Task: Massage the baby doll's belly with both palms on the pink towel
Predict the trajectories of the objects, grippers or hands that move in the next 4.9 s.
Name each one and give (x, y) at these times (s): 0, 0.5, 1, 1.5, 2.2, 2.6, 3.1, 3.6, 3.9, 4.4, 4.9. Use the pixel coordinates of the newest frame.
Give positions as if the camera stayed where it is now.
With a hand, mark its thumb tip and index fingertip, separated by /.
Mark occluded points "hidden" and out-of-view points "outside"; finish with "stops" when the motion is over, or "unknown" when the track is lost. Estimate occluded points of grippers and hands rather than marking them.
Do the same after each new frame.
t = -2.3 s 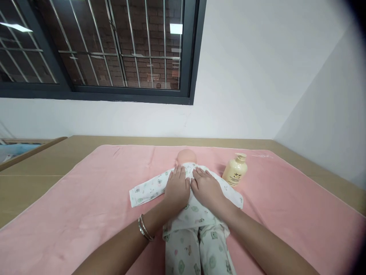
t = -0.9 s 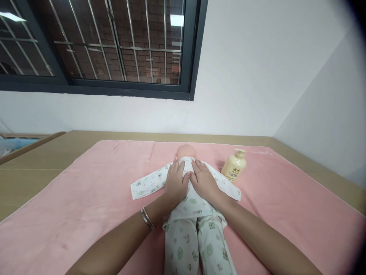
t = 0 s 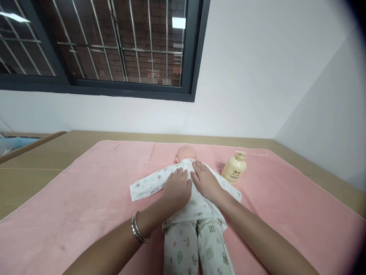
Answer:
baby doll in white patterned pajamas: (193, 205) (193, 204) (186, 206) (190, 206) (192, 206) (191, 206) (190, 205) (187, 204) (183, 202) (185, 195) (187, 198)
left hand: (189, 180)/(188, 172) (190, 179)/(189, 171) (184, 169)/(181, 161) (186, 175)/(186, 165) (185, 173)/(184, 163) (182, 172)/(183, 162) (183, 171)/(183, 163) (184, 173)/(184, 165) (183, 172)/(183, 164) (219, 176)/(214, 167) (220, 133)/(223, 139)
right hand: (192, 172)/(192, 163) (194, 171)/(195, 163) (188, 185)/(189, 170) (190, 172)/(190, 162) (193, 175)/(193, 163) (191, 173)/(188, 164) (192, 174)/(188, 165) (191, 176)/(187, 166) (192, 175)/(188, 166) (231, 164)/(224, 149) (234, 154)/(230, 146)

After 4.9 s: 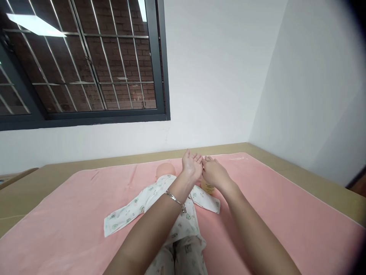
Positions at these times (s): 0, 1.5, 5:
left hand: (188, 148)/(196, 152) (152, 173)/(165, 172) unknown
right hand: (204, 166)/(201, 159) (156, 215)/(156, 186) (163, 254)/(157, 211)

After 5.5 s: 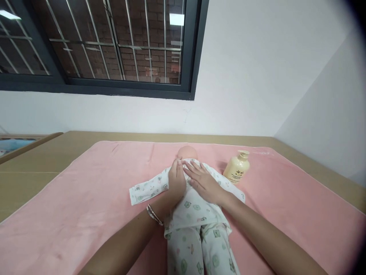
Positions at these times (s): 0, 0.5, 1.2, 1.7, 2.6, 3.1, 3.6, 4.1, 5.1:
left hand: (179, 161)/(183, 158) (181, 163)/(186, 161) (184, 166)/(186, 162) (189, 176)/(190, 167) (189, 175)/(187, 166) (188, 170)/(187, 163) (192, 177)/(191, 168) (189, 171)/(188, 163) (188, 178)/(187, 170)
right hand: (190, 181)/(183, 168) (191, 181)/(183, 170) (193, 174)/(192, 163) (199, 168)/(195, 162) (195, 174)/(193, 165) (194, 178)/(192, 168) (198, 171)/(195, 162) (193, 177)/(190, 165) (196, 170)/(194, 163)

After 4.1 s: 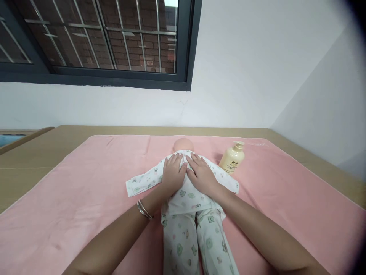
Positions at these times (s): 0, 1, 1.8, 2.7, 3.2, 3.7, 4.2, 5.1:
right hand: (188, 169)/(185, 157) (190, 163)/(189, 155) (192, 162)/(190, 154) (191, 166)/(189, 155) stops

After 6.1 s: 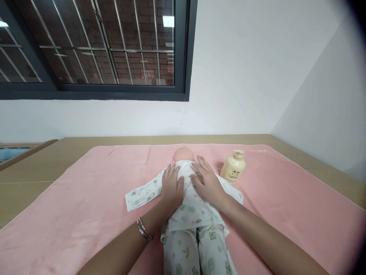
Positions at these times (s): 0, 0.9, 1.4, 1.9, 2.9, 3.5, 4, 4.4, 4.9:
left hand: (181, 176)/(181, 167) (180, 176)/(179, 166) (181, 175)/(180, 165) (188, 177)/(185, 166) (222, 141)/(222, 145) (191, 158)/(203, 159) (170, 159)/(186, 154) (178, 165)/(194, 161) (175, 161)/(195, 155)
right hand: (192, 175)/(190, 164) (189, 181)/(187, 166) (186, 185)/(186, 170) (227, 181)/(216, 164) (246, 155)/(238, 148) (242, 158)/(236, 153) (240, 158)/(235, 155) (206, 172)/(203, 158) (172, 241)/(173, 186)

